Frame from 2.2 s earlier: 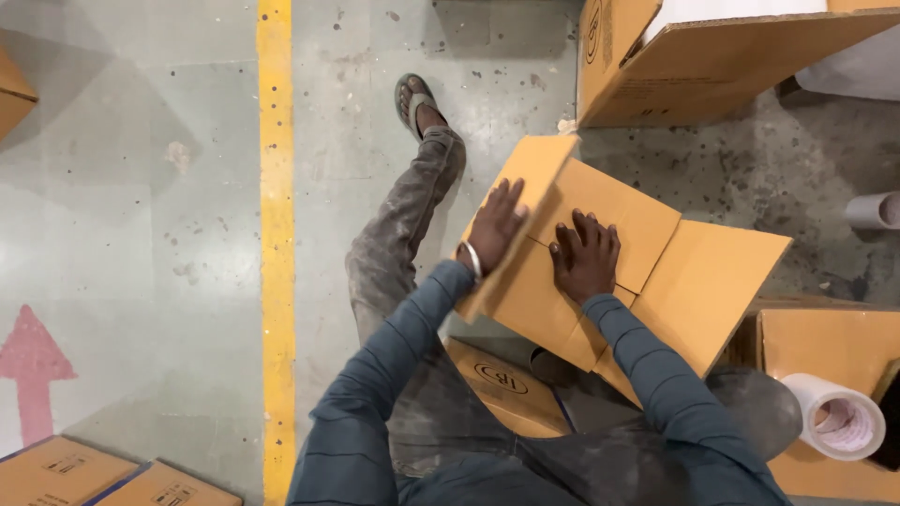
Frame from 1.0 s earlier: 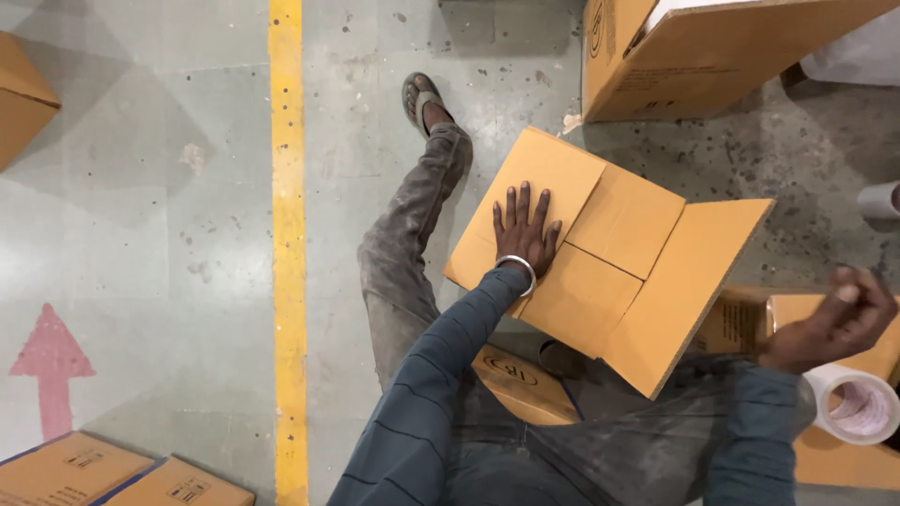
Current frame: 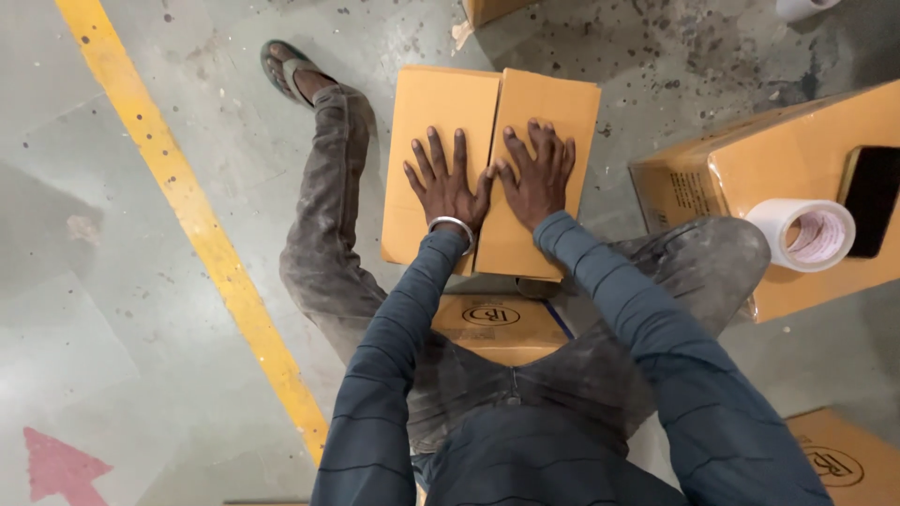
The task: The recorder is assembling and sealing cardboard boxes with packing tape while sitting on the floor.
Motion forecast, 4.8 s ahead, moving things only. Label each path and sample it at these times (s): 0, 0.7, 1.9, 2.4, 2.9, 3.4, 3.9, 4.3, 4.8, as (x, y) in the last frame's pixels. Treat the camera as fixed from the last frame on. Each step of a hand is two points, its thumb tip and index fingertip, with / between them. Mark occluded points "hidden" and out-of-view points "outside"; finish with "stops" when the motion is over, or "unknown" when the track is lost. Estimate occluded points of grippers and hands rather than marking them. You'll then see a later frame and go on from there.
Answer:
plain brown cardboard box: (491, 171) (487, 157) (483, 160) (484, 169) (480, 192) (467, 194) (464, 200) (464, 206) (457, 198)
left hand: (490, 167)/(457, 126) (478, 208)/(462, 164) (486, 239)/(460, 188) (486, 245)/(466, 191) (449, 257)/(461, 201) (449, 180)/(410, 156) (490, 209)/(476, 165) (492, 207)/(478, 161) (480, 202)/(464, 161)
right hand: (502, 162)/(511, 128) (506, 67)/(509, 60) (483, 89)/(499, 58) (481, 107)/(495, 61) (521, 144)/(545, 127) (525, 165)/(555, 156) (534, 198)/(553, 186) (592, 87)/(589, 59) (558, 164)/(541, 149)

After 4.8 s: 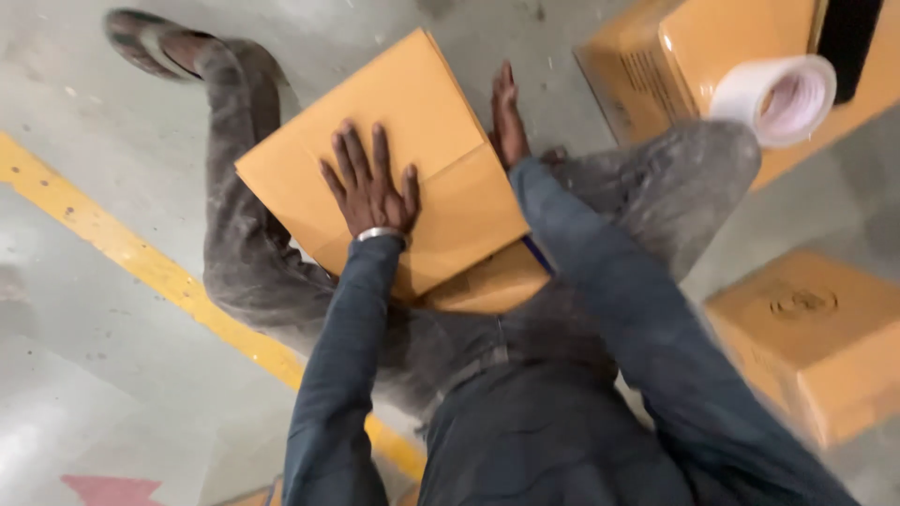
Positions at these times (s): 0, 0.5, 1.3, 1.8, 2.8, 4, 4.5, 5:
plain brown cardboard box: (394, 171) (385, 171) (382, 179) (385, 180) (372, 165) (347, 136) (370, 122) (368, 133)
roll of clear packing tape: (776, 101) (776, 101) (776, 101) (776, 101) (776, 101) (776, 101) (741, 108) (641, 31)
left hand: (420, 169)/(388, 126) (405, 162)/(369, 119) (330, 186)/(251, 210) (332, 192)/(271, 208) (293, 151)/(241, 171) (414, 168)/(356, 96) (415, 161)/(364, 90) (411, 166)/(358, 97)
right hand: (499, 90)/(476, 74) (467, 113)/(474, 66) (416, 80)/(447, 41) (406, 97)/(453, 51) (375, 112)/(370, 57) (360, 67)/(365, 9) (709, 113)/(747, 97) unknown

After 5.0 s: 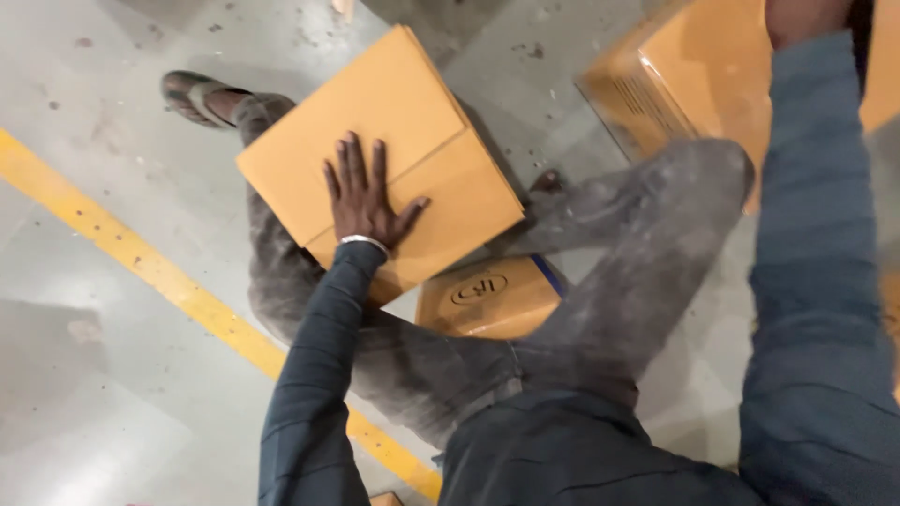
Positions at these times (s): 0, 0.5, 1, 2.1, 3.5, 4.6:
plain brown cardboard box: (382, 169) (379, 170) (380, 166) (373, 186) (382, 193) (380, 186)
roll of clear packing tape: (639, 45) outside (505, 136) (425, 120) (423, 165) (422, 133)
left hand: (425, 196)/(372, 137) (423, 200)/(369, 145) (425, 194)/(370, 140) (422, 193)/(366, 139) (415, 193)/(365, 150) (307, 198)/(261, 216)

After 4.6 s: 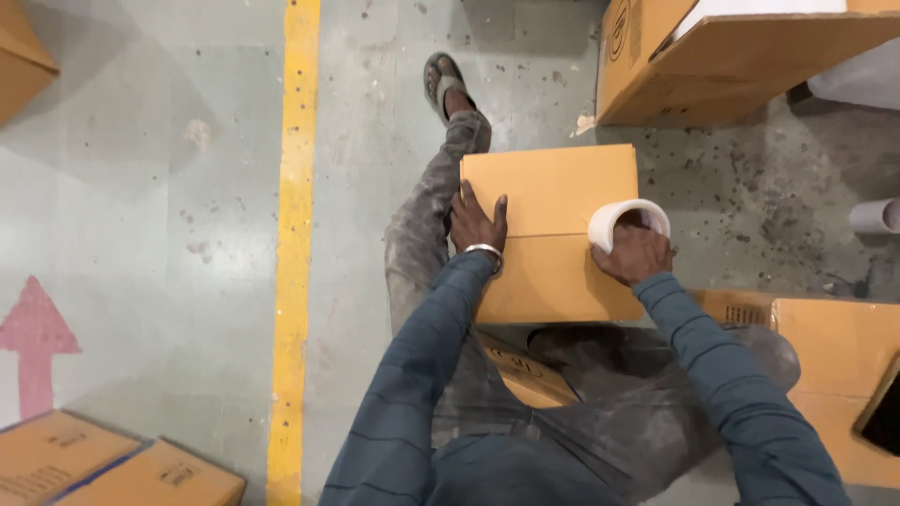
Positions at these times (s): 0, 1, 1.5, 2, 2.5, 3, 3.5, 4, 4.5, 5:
plain brown cardboard box: (551, 235) (556, 218) (547, 210) (553, 217) (559, 218) (557, 225) (557, 227) (556, 224) stops
roll of clear packing tape: (629, 229) (633, 217) (626, 221) (635, 218) (623, 204) (614, 209) stops
left hand: (505, 197)/(463, 179) (561, 232)/(554, 180) (564, 266)/(567, 197) (574, 255)/(564, 191) (576, 253)/(558, 199) (571, 251)/(557, 202) (537, 231)/(520, 195) (542, 255)/(520, 208) stops
right hand: (593, 246)/(613, 238) (596, 238)/(614, 234) (591, 235)/(608, 232) (597, 230)/(612, 226) (585, 227)/(607, 218) (578, 226)/(596, 219) stops

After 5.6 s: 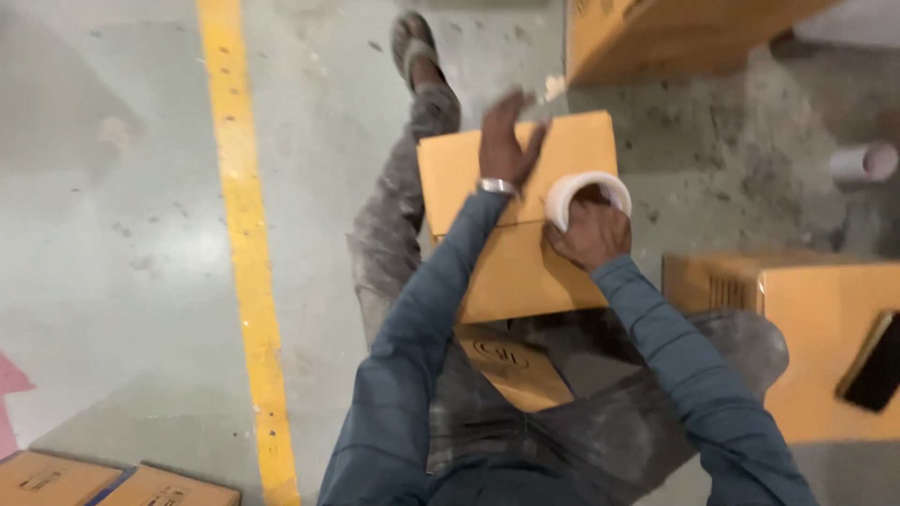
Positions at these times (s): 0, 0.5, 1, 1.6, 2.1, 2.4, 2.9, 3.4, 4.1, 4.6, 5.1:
plain brown cardboard box: (520, 218) (514, 215) (519, 202) (518, 226) (518, 226) (518, 226) (518, 226) (518, 226) (518, 226) (540, 229) (537, 232)
roll of clear packing tape: (586, 201) (589, 208) (591, 199) (582, 101) (589, 97) (590, 97) (550, 160) (540, 246) (538, 254) (548, 256) (545, 264)
right hand: (549, 227)/(565, 214) (547, 228)/(564, 215) (554, 220)/(572, 203) (563, 130)/(570, 114) (575, 109)/(583, 107) (579, 109)/(586, 96) (543, 187)/(548, 172) (534, 255)/(544, 256) (535, 262)/(545, 264) (544, 267)/(554, 265) (544, 275)/(554, 267)

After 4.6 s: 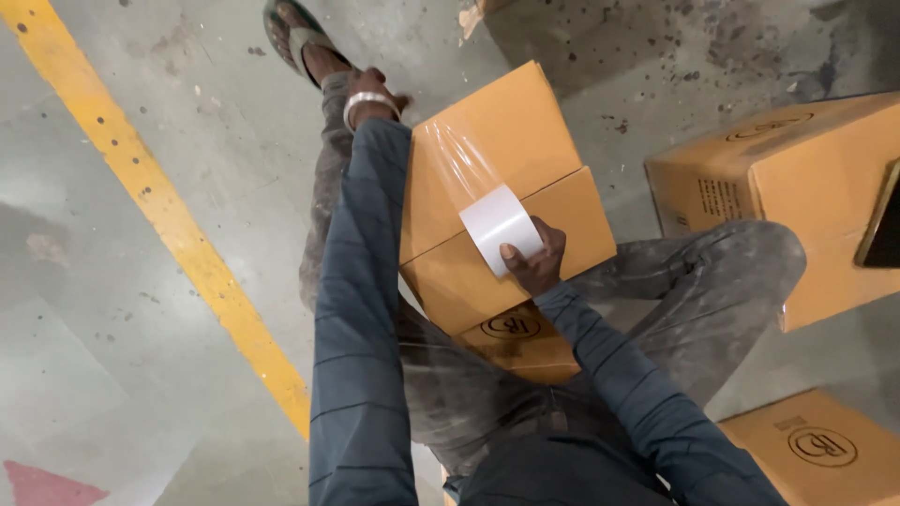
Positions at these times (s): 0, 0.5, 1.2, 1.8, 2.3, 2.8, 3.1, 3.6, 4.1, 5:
plain brown cardboard box: (485, 200) (483, 206) (486, 208) (485, 199) (475, 181) (462, 147) (466, 156) (456, 151) (458, 146) (463, 109)
roll of clear packing tape: (502, 229) (501, 239) (502, 238) (501, 230) (494, 210) (466, 135) (470, 154) (513, 258) (516, 255) (511, 235)
left hand: (417, 83)/(399, 85) (459, 88)/(445, 107) (429, 85)/(450, 91) (440, 77)/(450, 92) (429, 197)/(401, 157) (470, 213)/(417, 150) (465, 230)/(418, 146) (459, 220)/(408, 137) (458, 220)/(413, 138) (518, 171)/(480, 114)
right hand: (500, 245)/(511, 233) (503, 254)/(511, 234) (501, 254)/(512, 234) (502, 247)/(514, 229) (501, 232)/(505, 206) (470, 151)/(474, 132) (474, 169)/(472, 143) (498, 241)/(512, 232) (506, 254)/(517, 234) (496, 229)/(509, 205)

